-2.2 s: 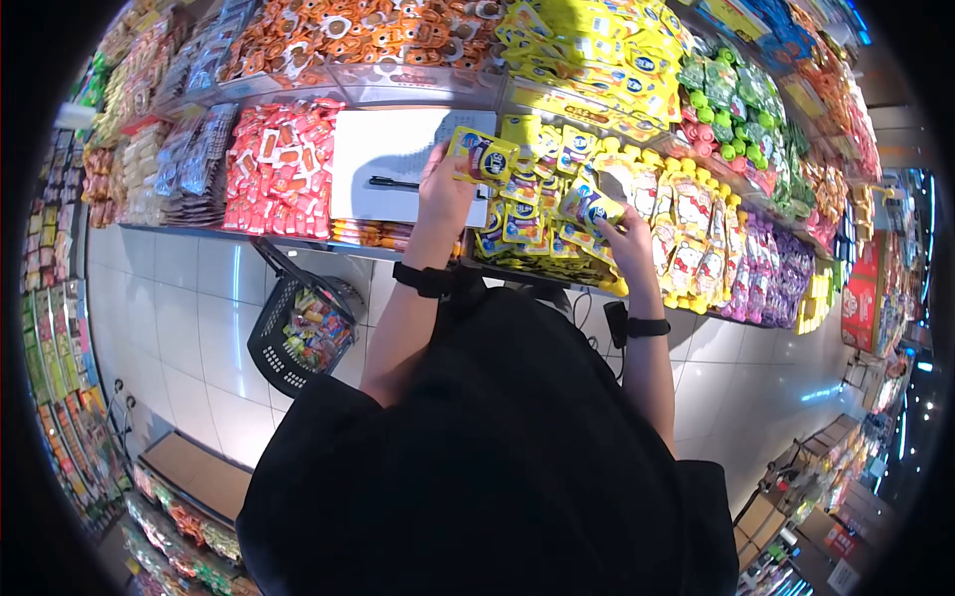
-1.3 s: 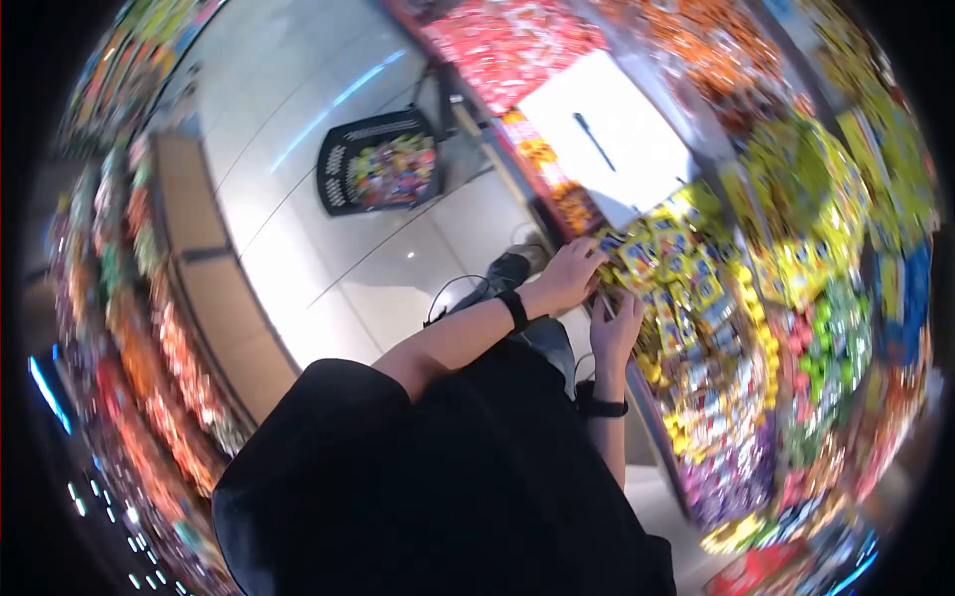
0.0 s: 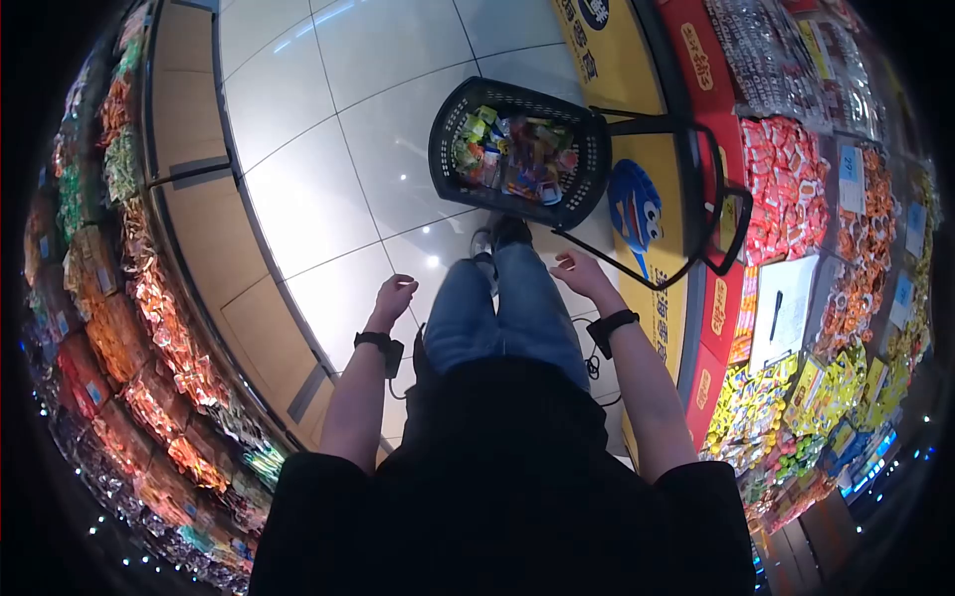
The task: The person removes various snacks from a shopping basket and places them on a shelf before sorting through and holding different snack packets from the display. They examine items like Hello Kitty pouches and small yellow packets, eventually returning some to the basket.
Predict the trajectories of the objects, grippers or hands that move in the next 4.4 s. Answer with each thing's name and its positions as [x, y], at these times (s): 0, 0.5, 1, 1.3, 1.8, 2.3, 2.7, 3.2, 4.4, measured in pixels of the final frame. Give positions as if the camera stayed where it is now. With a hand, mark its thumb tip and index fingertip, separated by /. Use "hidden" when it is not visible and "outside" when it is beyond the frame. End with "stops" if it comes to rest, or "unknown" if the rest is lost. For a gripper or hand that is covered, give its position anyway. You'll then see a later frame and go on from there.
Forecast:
bunch of assorted snack packets: hidden [469, 141] [463, 153] [465, 155] [475, 158] [528, 137] [612, 487] [567, 569] [719, 523]
green snack packet: hidden hidden hidden hidden [482, 158] [553, 153] [625, 469] [570, 559] [707, 532]
green snack packet: hidden hidden hidden hidden hidden [527, 176] [588, 466] [557, 555] [718, 517]
left hand: [415, 282]/[412, 279] [441, 178]/[426, 159] [446, 173]/[427, 152] [447, 173]/[427, 152] [443, 173]/[426, 151] [506, 176]/[538, 133] [615, 452]/[631, 449] [552, 547]/[570, 545] [729, 512]/[722, 515]
right hand: [551, 271]/[559, 259] [478, 180]/[490, 150] [462, 176]/[458, 149] [462, 173]/[465, 151] [478, 170]/[486, 156] [505, 193]/[546, 166] [572, 470]/[608, 478] [560, 562]/[564, 568] [707, 536]/[709, 533]

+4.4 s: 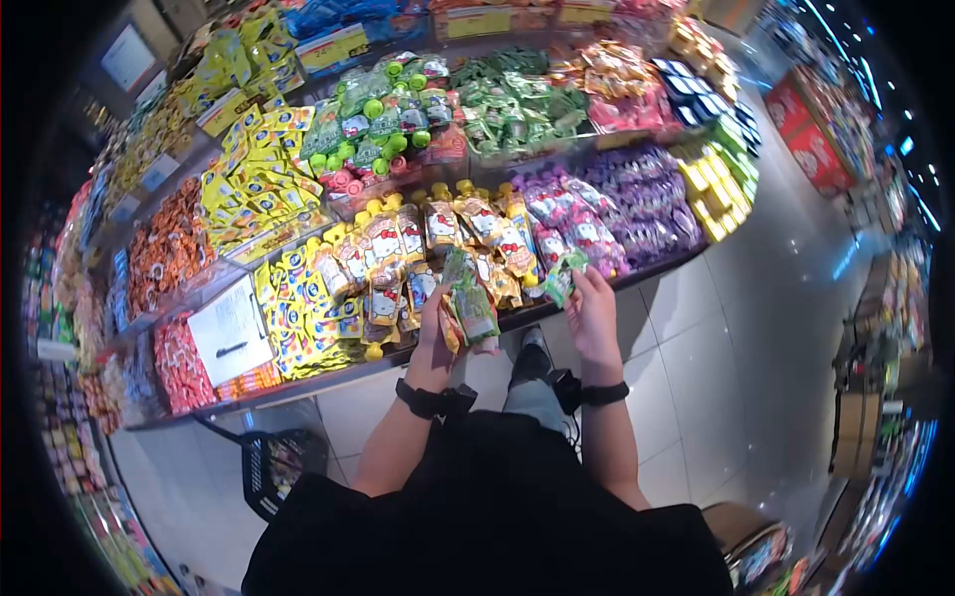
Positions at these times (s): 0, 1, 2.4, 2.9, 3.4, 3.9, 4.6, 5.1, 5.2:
bunch of assorted snack packets: [460, 316] [551, 196] [518, 173] [517, 179] [525, 188] [565, 190] [611, 194] [592, 191] [594, 188]
green snack packet: [564, 277] [596, 105] hidden hidden hidden hidden hidden hidden hidden
green snack packet: [473, 302] [566, 212] [529, 155] hidden hidden hidden hidden hidden hidden
orange snack packet: hidden hidden [519, 179] [521, 168] [526, 160] [599, 133] [685, 146] [676, 132] [663, 132]
left hand: [448, 285]/[477, 284] [536, 183]/[549, 178] [500, 153]/[512, 148] [493, 164]/[512, 159] [493, 165]/[512, 162] [553, 143]/[566, 147] [609, 165]/[619, 169] [573, 162]/[578, 159] [572, 162]/[581, 158]
right hand: [577, 268]/[573, 261] [598, 119]/[599, 113] [550, 162]/[555, 160] [549, 121]/[559, 116] [539, 155]/[542, 146] [597, 143]/[607, 134] [682, 149]/[684, 146] [688, 128]/[677, 123] [662, 134]/[663, 132]

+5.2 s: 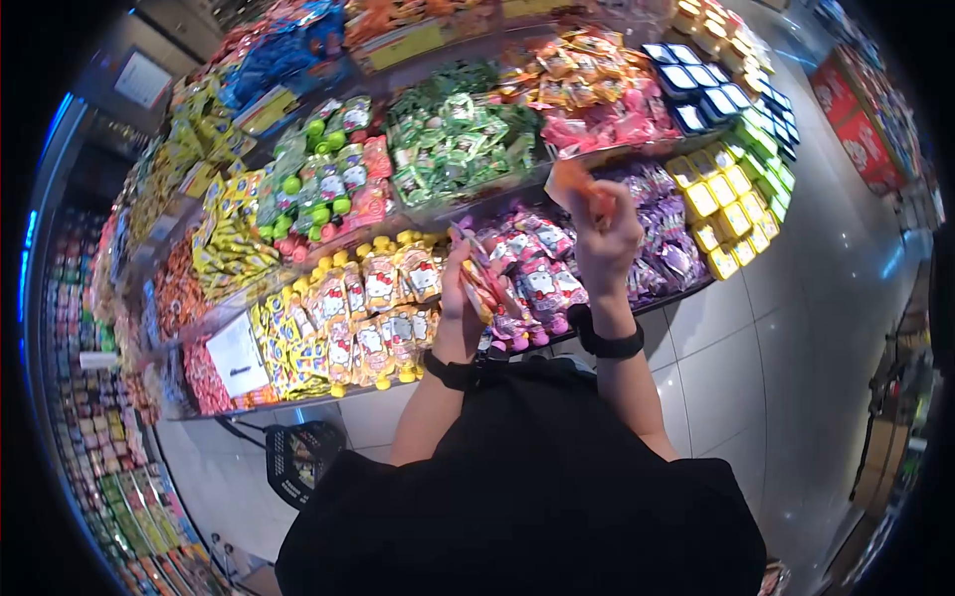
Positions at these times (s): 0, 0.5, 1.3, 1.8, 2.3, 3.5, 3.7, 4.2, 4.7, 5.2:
bunch of assorted snack packets: [480, 277] [489, 256] [488, 234] [453, 224] [496, 238] [493, 258] [491, 256] [487, 259] [475, 264] [480, 266]
orange snack packet: [576, 191] [504, 204] [507, 187] [579, 33] hidden hidden hidden hidden hidden hidden
left hand: [462, 240]/[478, 230] [470, 221]/[492, 215] [466, 205]/[487, 206] [433, 199]/[463, 184] [486, 205]/[494, 202] [491, 233]/[500, 237] [494, 234]/[503, 238] [483, 231]/[488, 237] [469, 242]/[476, 242] [474, 238]/[475, 236]
right hand: [573, 195]/[577, 190] [527, 213]/[517, 200] [520, 176]/[521, 175] [583, 35]/[600, 51] unknown

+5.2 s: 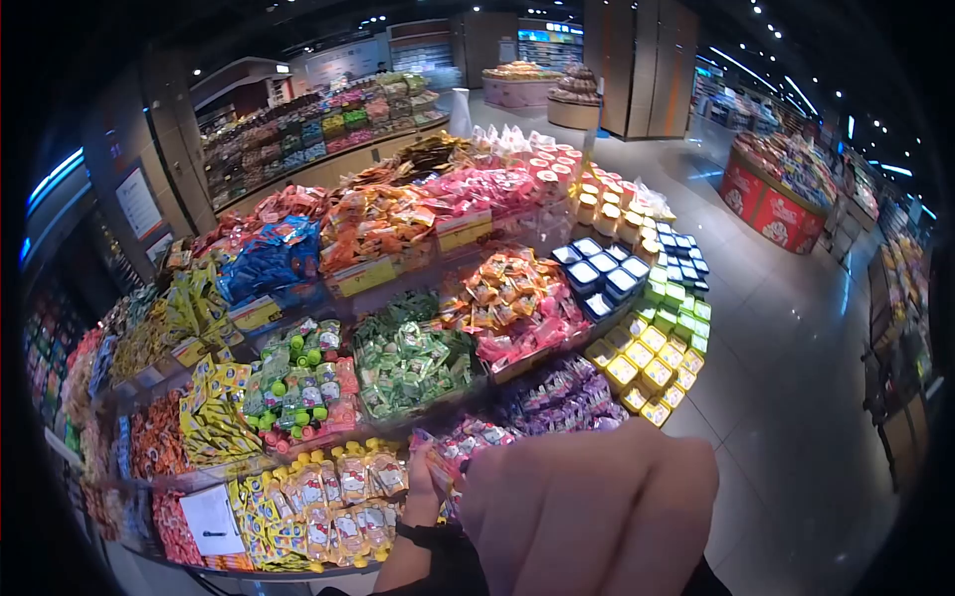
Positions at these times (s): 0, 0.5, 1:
left hand: [428, 441]/[430, 440] [426, 439]/[427, 437] [422, 432]/[417, 425]
right hand: outside outside [494, 482]/[502, 477]

